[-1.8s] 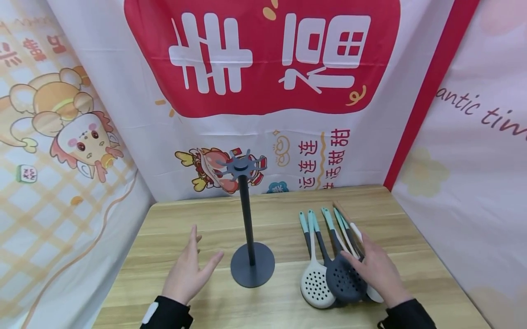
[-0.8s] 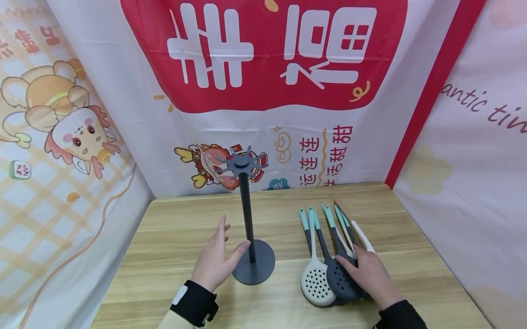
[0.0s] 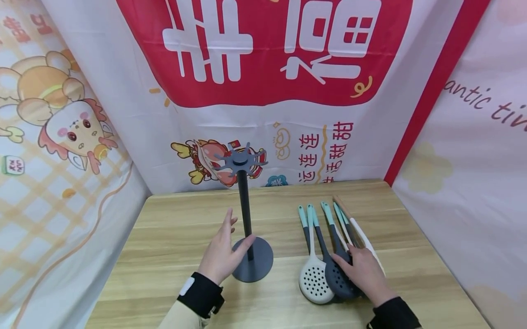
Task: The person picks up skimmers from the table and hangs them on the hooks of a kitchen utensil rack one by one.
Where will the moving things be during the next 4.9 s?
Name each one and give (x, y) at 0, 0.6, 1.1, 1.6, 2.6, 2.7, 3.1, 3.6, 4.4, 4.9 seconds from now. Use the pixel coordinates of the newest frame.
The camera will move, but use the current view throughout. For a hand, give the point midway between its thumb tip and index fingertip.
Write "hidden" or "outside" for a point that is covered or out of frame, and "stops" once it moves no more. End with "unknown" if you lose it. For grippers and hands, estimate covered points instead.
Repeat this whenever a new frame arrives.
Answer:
left hand: (239, 219) (245, 217) (246, 214) stops

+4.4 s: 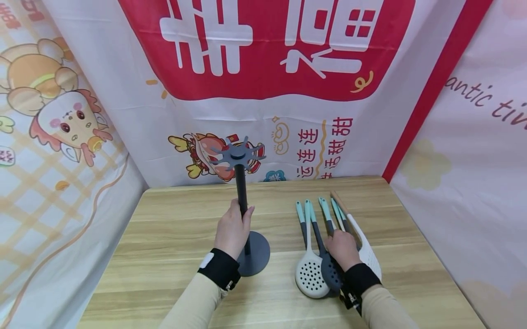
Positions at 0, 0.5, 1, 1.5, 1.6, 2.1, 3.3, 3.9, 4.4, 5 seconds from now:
dark gray skimmer with teal handle: (333, 239) (332, 239) (333, 238) (333, 235) (332, 233) (329, 229) (318, 226) (315, 226) (313, 225) (309, 222)
right hand: (327, 239) (327, 239) (329, 235) (328, 230) (327, 228) (320, 226) (312, 223) (309, 225) (306, 224) (301, 222)

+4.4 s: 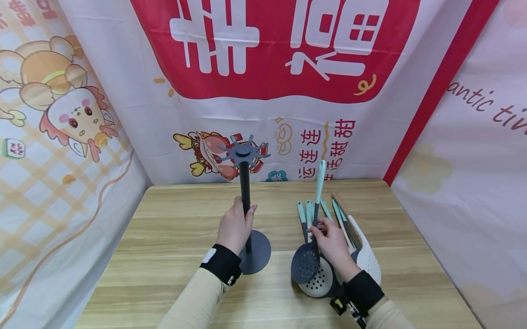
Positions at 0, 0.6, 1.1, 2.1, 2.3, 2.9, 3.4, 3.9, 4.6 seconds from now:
dark gray skimmer with teal handle: (315, 224) (311, 221) (306, 217) (296, 215) (293, 216) (289, 215) (286, 216) stops
right hand: (308, 223) (303, 221) (297, 220) (288, 221) (285, 222) (282, 221) stops

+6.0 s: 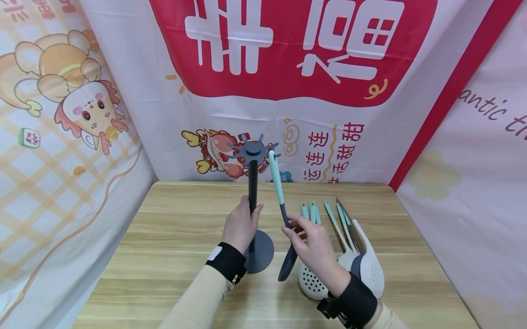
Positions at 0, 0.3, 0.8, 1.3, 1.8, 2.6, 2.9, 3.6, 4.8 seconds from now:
dark gray skimmer with teal handle: (286, 218) (283, 218) (277, 215) (276, 210) (275, 203) (273, 202) stops
right hand: (279, 223) (277, 222) (271, 220) (270, 215) (269, 209) (267, 210) (268, 212) (264, 218) (273, 215)

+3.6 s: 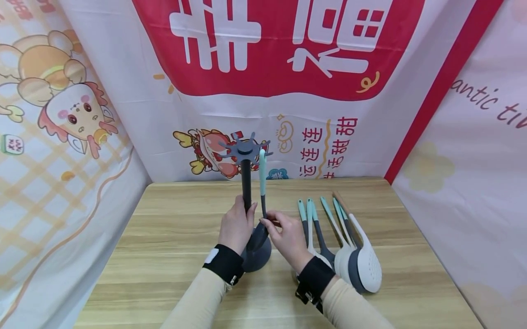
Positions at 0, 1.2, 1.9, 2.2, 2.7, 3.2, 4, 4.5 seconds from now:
right hand: (258, 216) (266, 213) (284, 219) (291, 224) (301, 230) (299, 238) (302, 242) (303, 241)

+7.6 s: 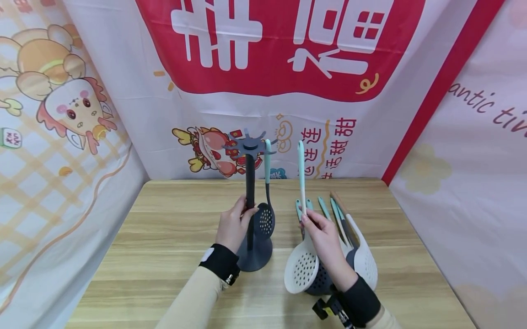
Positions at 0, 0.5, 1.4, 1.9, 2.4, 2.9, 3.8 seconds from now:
left hand: (252, 203) (254, 201) (254, 191) (254, 195) stops
right hand: (297, 210) (295, 210) (295, 217) (294, 220) (291, 221) stops

